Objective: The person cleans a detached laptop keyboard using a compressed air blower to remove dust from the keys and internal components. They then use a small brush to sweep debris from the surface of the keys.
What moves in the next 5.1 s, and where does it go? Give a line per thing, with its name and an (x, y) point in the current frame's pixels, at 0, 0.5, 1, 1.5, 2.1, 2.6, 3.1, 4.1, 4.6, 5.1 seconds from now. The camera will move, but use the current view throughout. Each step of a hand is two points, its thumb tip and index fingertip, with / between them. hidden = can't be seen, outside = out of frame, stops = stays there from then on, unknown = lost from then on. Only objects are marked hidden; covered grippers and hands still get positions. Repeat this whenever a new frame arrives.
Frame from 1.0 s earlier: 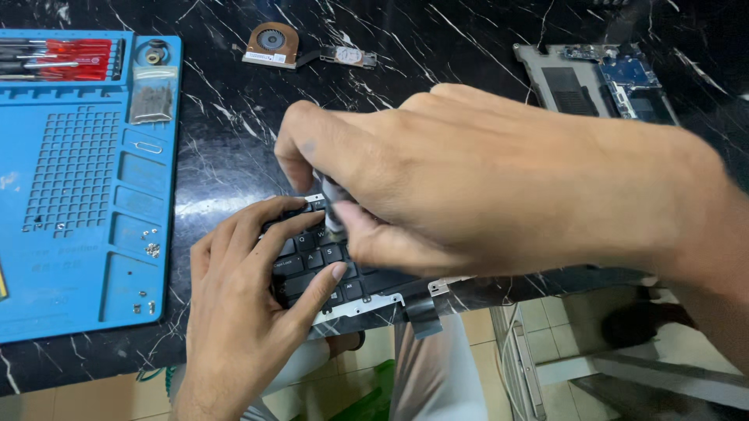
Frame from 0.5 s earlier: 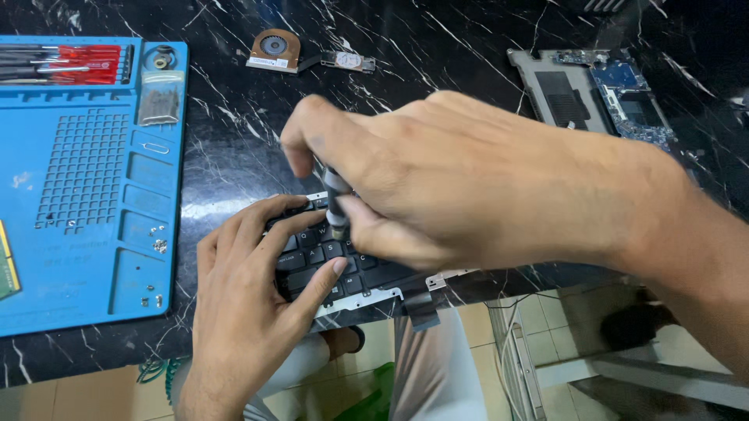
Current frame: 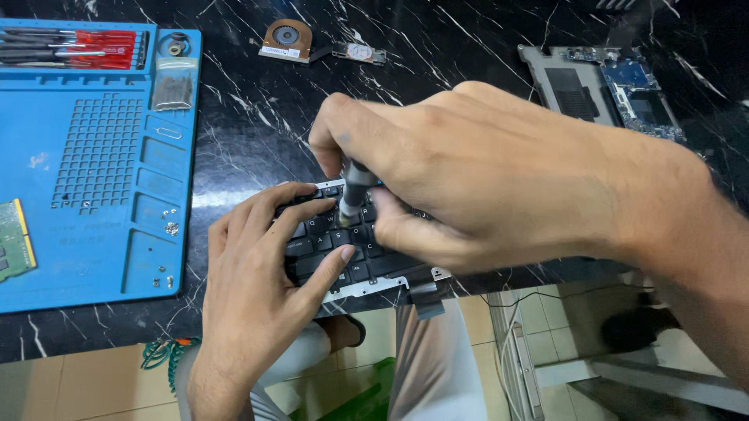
black laptop keyboard: (374, 248) (374, 248) (374, 248) (374, 248) (374, 248) (374, 248) (390, 238) (422, 224) (419, 224) (411, 220)
grey and black screwdriver: (353, 189) (361, 191) (383, 177) (470, 195) (385, 226) (408, 207) (474, 195) (487, 159) stops
left hand: (352, 257)/(337, 212) (350, 257)/(335, 214) (350, 257)/(335, 213) (345, 260)/(323, 240) (198, 291)/(200, 293) (143, 251)/(149, 250) (350, 291)/(309, 210) (373, 290)/(346, 200) (371, 288)/(334, 213) (364, 280)/(337, 223)
right hand: (389, 204)/(358, 169) (382, 209)/(360, 174) (370, 196)/(388, 156) (502, 169)/(515, 170) (409, 211)/(431, 206) (446, 188)/(466, 188) (488, 210)/(499, 186) (486, 269)/(479, 155) (487, 261)/(479, 157) (481, 262)/(481, 168)

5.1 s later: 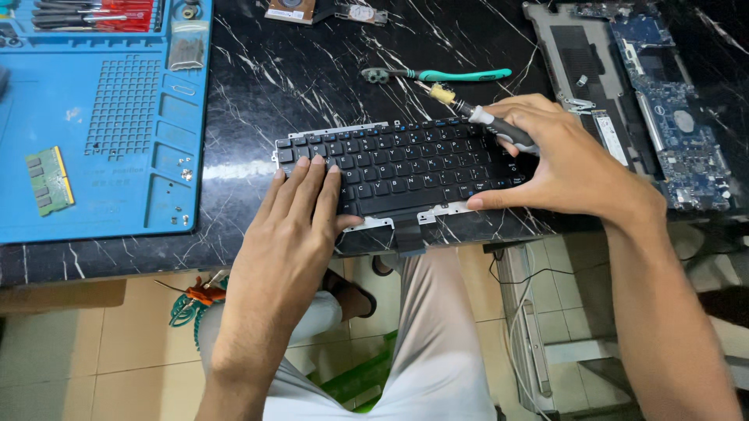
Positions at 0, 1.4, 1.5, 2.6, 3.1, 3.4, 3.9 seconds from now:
black laptop keyboard: (404, 168) (403, 141) (402, 142) (401, 144) (396, 145) (398, 149) (400, 152)
grey and black screwdriver: (486, 119) (595, 98) (598, 100) (644, 94) (664, 88) (674, 92) (686, 95)
left hand: (362, 229)/(337, 175) (298, 202)/(273, 155) (297, 203)/(272, 154) (287, 209)/(256, 162) (277, 198)/(247, 152) (275, 199)/(249, 153) (275, 199)/(253, 154)
right hand: (477, 217)/(480, 126) (484, 208)/(565, 71) (485, 208)/(571, 70) (528, 201)/(599, 140) (554, 181)/(619, 172) (560, 187)/(624, 177) (565, 190)/(629, 182)

